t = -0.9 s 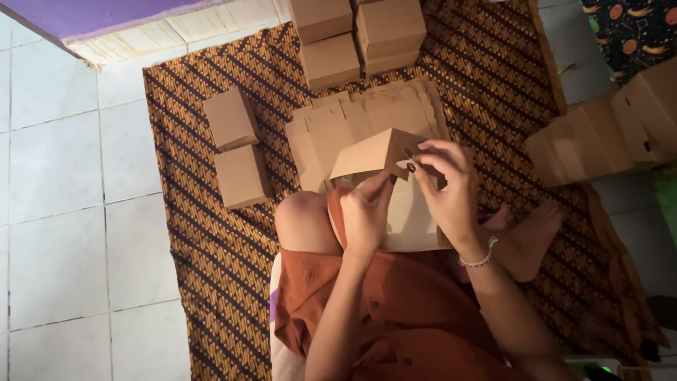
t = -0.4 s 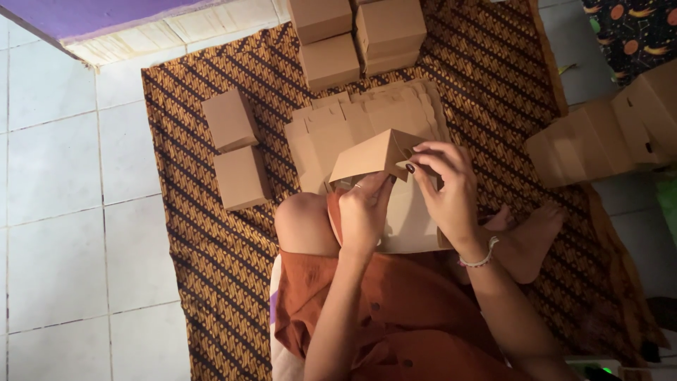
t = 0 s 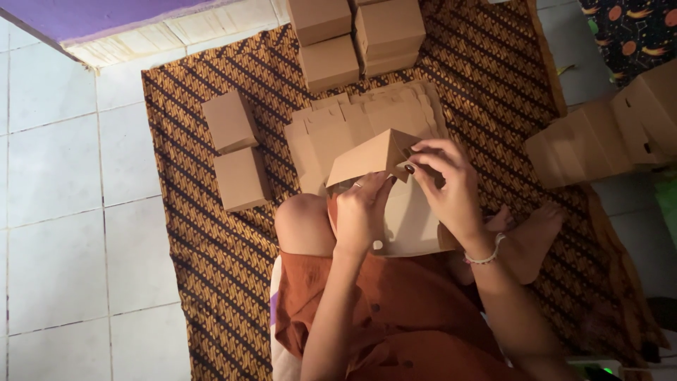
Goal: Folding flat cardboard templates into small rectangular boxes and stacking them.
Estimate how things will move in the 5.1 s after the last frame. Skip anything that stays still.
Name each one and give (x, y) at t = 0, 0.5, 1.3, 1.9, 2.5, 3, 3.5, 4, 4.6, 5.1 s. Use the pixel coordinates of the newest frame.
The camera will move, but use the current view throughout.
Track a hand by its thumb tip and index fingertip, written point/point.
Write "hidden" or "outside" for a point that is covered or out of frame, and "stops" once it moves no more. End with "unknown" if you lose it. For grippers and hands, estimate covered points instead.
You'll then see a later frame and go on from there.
partly folded brown cardboard box: (392, 188) (392, 191) (394, 189) (367, 169) (374, 182) (381, 188) (381, 197) (384, 197) (382, 199) (384, 207)
left hand: (392, 180)/(392, 174) (390, 183)/(387, 176) (398, 185)/(391, 169) (402, 174)/(393, 161) (422, 212)/(430, 205) (405, 201)/(410, 180) (386, 174)/(397, 174) (380, 162)/(389, 169) (397, 169)/(405, 176) (413, 178)/(418, 184)
right hand: (409, 165)/(411, 162) (408, 173)/(408, 169) (406, 175)/(406, 173) (416, 204)/(394, 180) (401, 162)/(421, 118) (418, 153)/(412, 124) (425, 195)/(413, 163) (445, 196)/(422, 175) (432, 190)/(418, 182) (425, 186)/(423, 174)

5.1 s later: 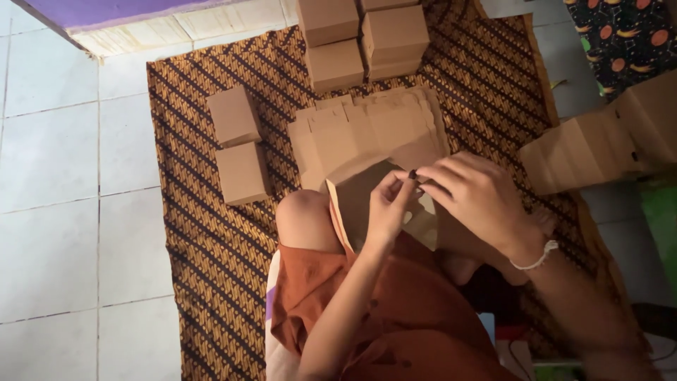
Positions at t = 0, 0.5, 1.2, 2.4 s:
partly folded brown cardboard box: (385, 203) (398, 199) (379, 163) (383, 161)
left hand: (414, 177)/(418, 183) (410, 184)/(425, 187) (411, 176)/(396, 160) (413, 169)/(407, 158)
right hand: (428, 184)/(426, 172) (432, 173)/(438, 176) (429, 138)/(433, 142) (427, 147)/(432, 144)

